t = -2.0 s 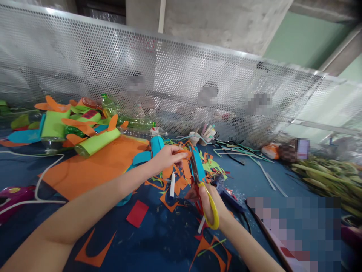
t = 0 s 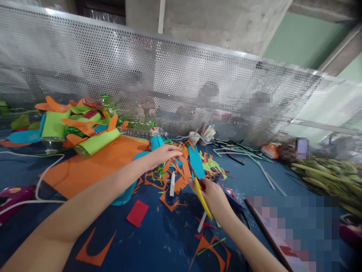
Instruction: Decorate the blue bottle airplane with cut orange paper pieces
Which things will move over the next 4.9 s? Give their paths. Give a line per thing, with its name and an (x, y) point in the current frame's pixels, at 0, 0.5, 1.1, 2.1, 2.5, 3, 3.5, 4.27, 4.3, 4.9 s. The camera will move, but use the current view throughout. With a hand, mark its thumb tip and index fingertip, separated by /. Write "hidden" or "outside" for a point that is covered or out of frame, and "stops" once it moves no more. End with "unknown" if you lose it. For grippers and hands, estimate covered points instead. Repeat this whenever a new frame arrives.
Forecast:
red and yellow scissors: (198, 189) (190, 187) (189, 186) (180, 180) stops
orange paper propeller: (184, 163) (180, 165) (179, 165) (167, 197) (171, 206) (166, 209) stops
dark blue hot glue gun: (231, 199) (231, 199) (231, 199) (218, 189) (212, 176) (180, 199) (173, 198) stops
left hand: (183, 154)/(184, 158) (185, 159)/(187, 161) (174, 159)/(171, 156) (162, 189)/(165, 189) (157, 203)/(161, 202) (155, 227)/(159, 210) (155, 248)/(163, 214) (155, 247)/(162, 216) (155, 248)/(162, 216) (155, 251)/(164, 217)
right hand: (192, 180)/(199, 191) (192, 184)/(194, 180) (192, 184)/(189, 179) (223, 195)/(226, 190) (209, 183)/(213, 179) (180, 205)/(187, 215) (175, 204)/(178, 210) (175, 204)/(183, 215) stops

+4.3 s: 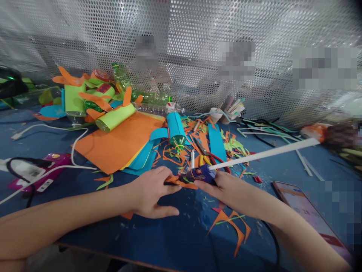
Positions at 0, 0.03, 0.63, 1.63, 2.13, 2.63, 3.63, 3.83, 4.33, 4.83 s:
dark blue hot glue gun: (202, 175) (202, 175) (204, 176) (203, 175) (231, 166) (212, 174) (194, 176) (195, 176) (198, 175) (198, 175)
left hand: (177, 214)/(181, 189) (177, 215)/(181, 189) (177, 217)/(183, 190) (178, 217)/(183, 190) (177, 212)/(180, 189) (172, 151)/(180, 148) (178, 149)/(186, 144) stops
right hand: (197, 181)/(204, 191) (197, 181)/(204, 190) (200, 181)/(203, 190) (201, 181)/(204, 191) (219, 170)/(219, 178) (203, 175)/(205, 174) (200, 177)/(197, 174) (201, 176)/(198, 174) (208, 176)/(201, 175) (210, 177)/(203, 177)

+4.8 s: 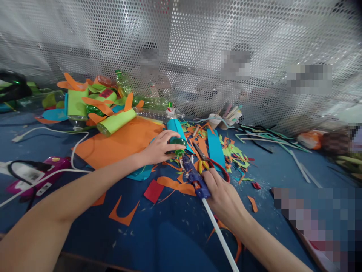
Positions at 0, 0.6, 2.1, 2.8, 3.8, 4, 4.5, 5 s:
dark blue hot glue gun: (196, 181) (198, 180) (197, 181) (196, 182) (198, 182) (200, 181) (237, 173) (233, 181)
right hand: (209, 183)/(201, 182) (210, 183)/(202, 183) (208, 185)/(201, 184) (204, 183)/(199, 183) (209, 184)/(202, 185) (211, 184)/(204, 185) (240, 184)/(238, 175) (226, 184)/(223, 176)

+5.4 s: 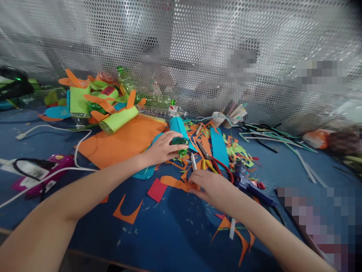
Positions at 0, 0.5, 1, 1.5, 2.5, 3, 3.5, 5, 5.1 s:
orange paper propeller: (178, 184) (181, 184) (183, 177) (187, 168) (195, 164) (195, 165) (197, 162) (185, 174) (184, 174)
blue bottle airplane: (179, 134) (179, 134) (179, 134) (179, 135) (186, 139) (186, 140) (187, 141) (185, 146) (184, 146)
left hand: (180, 153)/(189, 147) (180, 154)/(189, 148) (180, 155)/(189, 148) (180, 154)/(189, 148) (188, 160)/(198, 155) (186, 161)/(199, 156) (186, 160)/(200, 158) (180, 137)/(179, 131) (181, 139)/(180, 130)
right hand: (191, 190)/(192, 187) (193, 194)/(189, 187) (199, 187)/(193, 187) (198, 177)/(192, 176) (201, 165)/(204, 166) (195, 166)/(203, 166) (196, 164)/(202, 166) (192, 174)/(193, 173) (192, 175)/(192, 174)

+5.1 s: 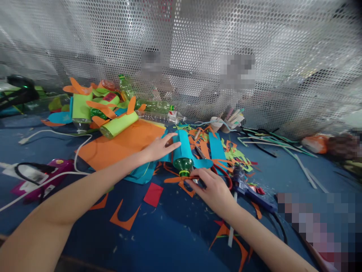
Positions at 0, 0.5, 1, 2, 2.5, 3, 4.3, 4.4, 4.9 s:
red and yellow scissors: (218, 169) (218, 169) (218, 169) (218, 169) (218, 169) (218, 169) (216, 159) (220, 159) (220, 159)
orange paper propeller: (182, 179) (169, 176) hidden hidden (160, 201) (158, 167) (161, 159) (161, 158) (158, 155)
blue bottle airplane: (182, 150) (177, 148) (181, 147) (192, 146) (186, 162) (190, 156) (180, 146) (180, 145) (185, 147)
white marker with dark cap: (196, 181) (196, 181) (196, 181) (196, 181) (196, 181) (196, 181) (196, 181) (196, 181) (216, 175)
right hand: (189, 180)/(189, 179) (188, 182)/(189, 180) (192, 174)/(188, 180) (197, 174)/(206, 154) (213, 164)/(206, 152) (212, 160)/(208, 152) (216, 162)/(219, 161) (202, 170)/(200, 163) (212, 174)/(207, 163)

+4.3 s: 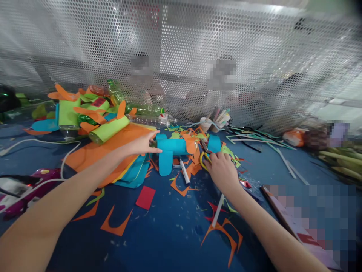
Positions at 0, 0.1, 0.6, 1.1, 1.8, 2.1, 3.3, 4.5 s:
orange paper propeller: (153, 161) (152, 160) (150, 157) (148, 154) stops
white marker with dark cap: (184, 172) (184, 172) (202, 173) (205, 181) (220, 157) (237, 149) (208, 172) hidden
left hand: (157, 151)/(159, 131) (158, 151)/(159, 131) (167, 154)/(168, 132) (176, 168)/(175, 171) (185, 175)/(188, 176) (204, 169)/(201, 170) (159, 168)/(171, 167) (295, 221)/(290, 208)
right hand: (205, 160)/(208, 160) (192, 169)/(191, 163) (203, 172)/(197, 162) (212, 184)/(201, 179) (215, 160)/(215, 156) (229, 149)/(231, 150) (199, 172)/(199, 166) unknown

